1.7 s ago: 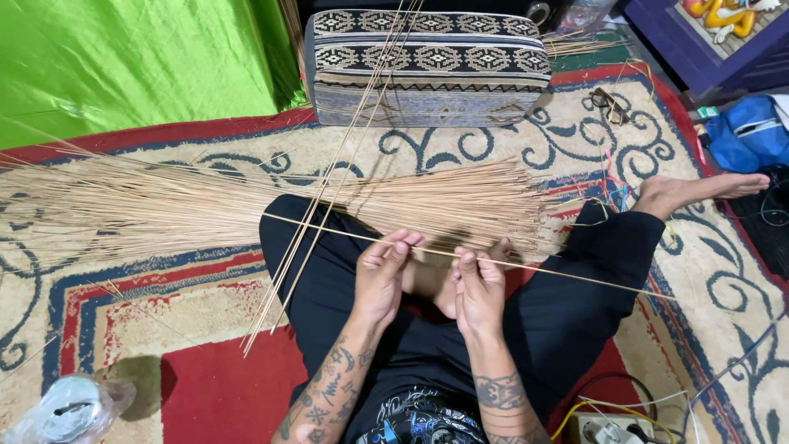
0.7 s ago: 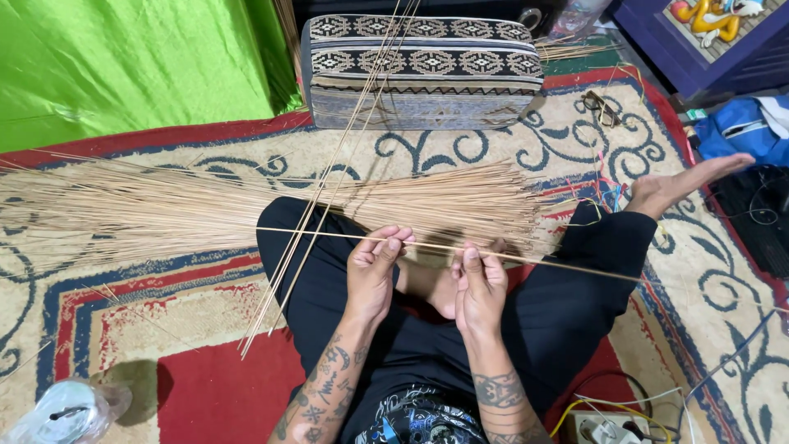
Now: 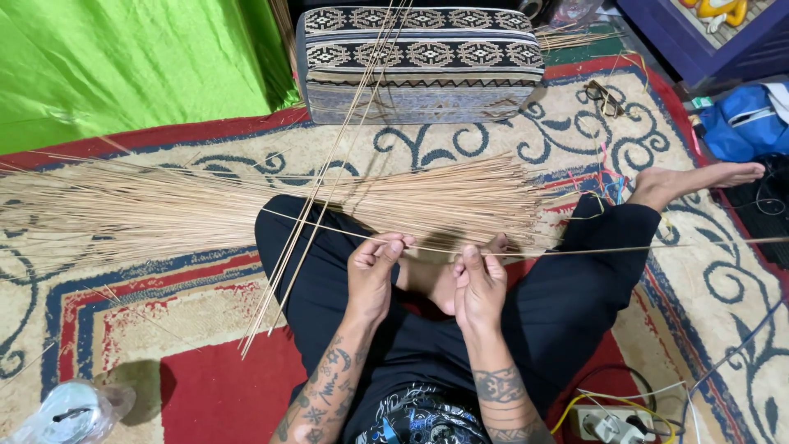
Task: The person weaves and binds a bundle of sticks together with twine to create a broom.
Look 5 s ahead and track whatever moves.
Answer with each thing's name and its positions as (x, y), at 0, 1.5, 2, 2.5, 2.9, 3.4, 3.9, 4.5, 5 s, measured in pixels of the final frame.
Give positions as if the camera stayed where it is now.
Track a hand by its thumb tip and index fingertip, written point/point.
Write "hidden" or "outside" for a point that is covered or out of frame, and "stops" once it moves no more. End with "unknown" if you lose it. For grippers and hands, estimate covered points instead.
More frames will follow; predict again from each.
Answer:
long thin tan stick: (469, 253) (329, 240) (289, 225) (567, 238) (610, 247) (554, 256) (524, 269) (489, 264) (479, 256)
left hand: (399, 241)/(400, 231) (375, 235)/(381, 228) (305, 226)/(303, 219) (442, 279)/(438, 254) (398, 248)/(391, 233) (358, 237)/(361, 228) (373, 240)/(375, 243) (356, 238)/(357, 234) (376, 241)/(376, 233)
right hand: (467, 246)/(468, 251) (506, 251)/(547, 248) (453, 260)/(441, 254) (544, 250)/(549, 245) (556, 249)/(559, 247) (508, 245)/(510, 249) (465, 253)/(451, 247) (463, 254)/(447, 250) (466, 252)/(453, 246)

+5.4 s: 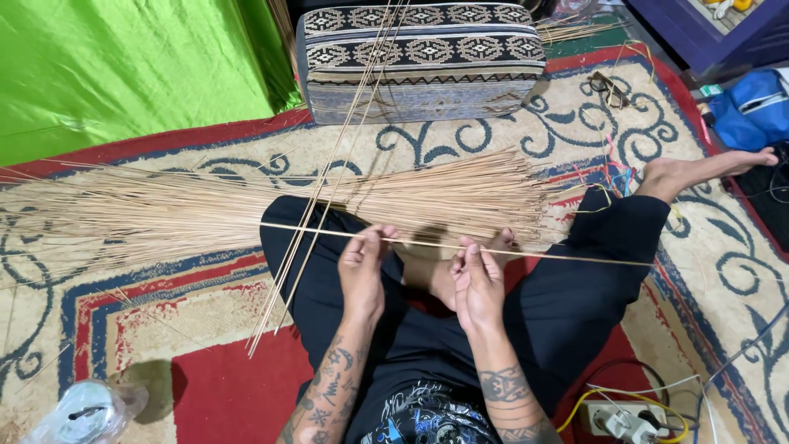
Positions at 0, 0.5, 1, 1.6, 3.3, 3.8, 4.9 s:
long thin tan stick: (456, 247) (445, 247) (347, 255) (368, 244) (380, 180) (382, 168) (335, 201)
left hand: (374, 230)/(382, 225) (394, 238)/(398, 228) (407, 247)/(409, 235) (384, 239)/(384, 232) unknown
right hand: (472, 246)/(465, 241) (461, 244)/(452, 241) (459, 245)/(448, 242) (465, 247)/(455, 244) (371, 188)/(374, 185) (357, 231)/(353, 228) (434, 245)/(431, 243)

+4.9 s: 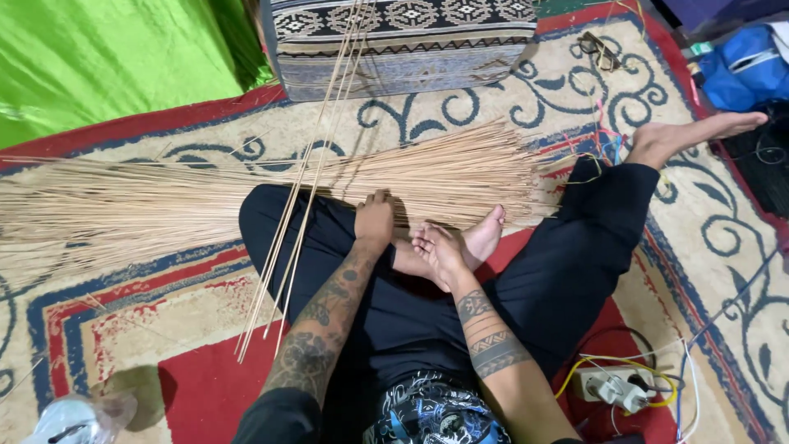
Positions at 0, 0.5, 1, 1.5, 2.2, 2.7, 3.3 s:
long thin tan stick: hidden hidden (325, 203) (438, 222) (594, 217) (592, 240) (632, 253)
left hand: (388, 214)/(390, 202) (376, 200)/(375, 198) (416, 227)/(419, 220) (416, 222)/(419, 220) (428, 237)/(436, 237) (398, 219)/(402, 214) (395, 224)/(398, 213)
right hand: (424, 228)/(421, 225) (423, 230)/(420, 229) (422, 221)/(419, 218) (506, 222)/(502, 223) (466, 223)/(464, 219) (535, 223)/(519, 226) (472, 218)/(456, 221)

